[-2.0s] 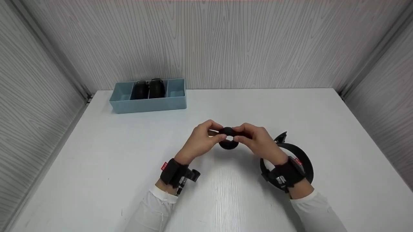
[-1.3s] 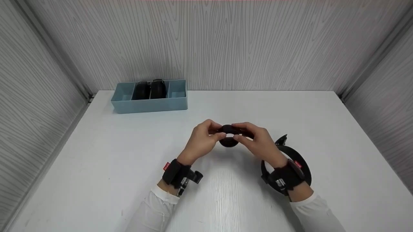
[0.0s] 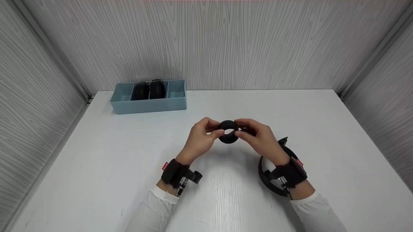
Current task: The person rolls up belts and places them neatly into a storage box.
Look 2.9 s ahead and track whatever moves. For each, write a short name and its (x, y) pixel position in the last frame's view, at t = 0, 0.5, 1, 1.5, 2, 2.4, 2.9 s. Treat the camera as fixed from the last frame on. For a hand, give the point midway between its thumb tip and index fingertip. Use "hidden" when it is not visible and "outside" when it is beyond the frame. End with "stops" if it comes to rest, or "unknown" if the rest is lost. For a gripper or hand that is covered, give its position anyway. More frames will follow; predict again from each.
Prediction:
black leather belt: (228, 125) (230, 131) (228, 134) (230, 126) (229, 136) (230, 125) (233, 128)
left hand: (220, 126) (223, 132) (223, 133) (223, 126) (224, 136) (223, 127) (224, 130)
right hand: (232, 124) (233, 130) (228, 131) (232, 125) (228, 134) (233, 124) (234, 129)

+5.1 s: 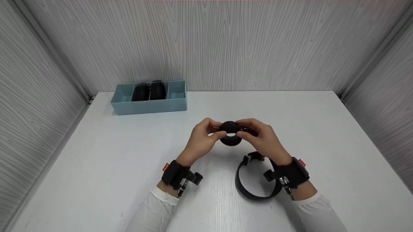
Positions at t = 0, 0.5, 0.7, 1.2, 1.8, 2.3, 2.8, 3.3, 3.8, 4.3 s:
black leather belt: (230, 127) (230, 137) (230, 138) (230, 128) (229, 138) (228, 126) (229, 133) (228, 134) (229, 131) (228, 140)
left hand: (221, 127) (224, 135) (224, 136) (221, 128) (224, 136) (220, 126) (222, 132) (223, 132) (222, 130) (223, 138)
right hand: (234, 126) (232, 134) (231, 135) (233, 128) (230, 135) (234, 125) (231, 131) (229, 131) (231, 129) (229, 135)

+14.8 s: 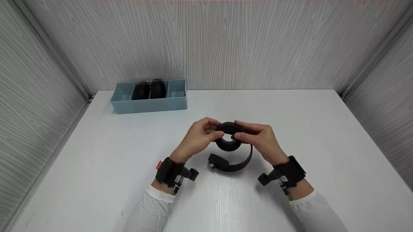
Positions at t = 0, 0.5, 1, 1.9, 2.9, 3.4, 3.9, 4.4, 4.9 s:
black leather belt: (228, 128) (230, 138) (229, 127) (229, 135) (229, 139) (228, 130) (230, 139) (228, 131) (229, 134)
left hand: (219, 126) (223, 136) (219, 127) (221, 132) (222, 135) (218, 127) (223, 136) (219, 129) (220, 132)
right hand: (233, 125) (231, 134) (233, 125) (231, 130) (230, 135) (232, 128) (231, 136) (231, 129) (232, 131)

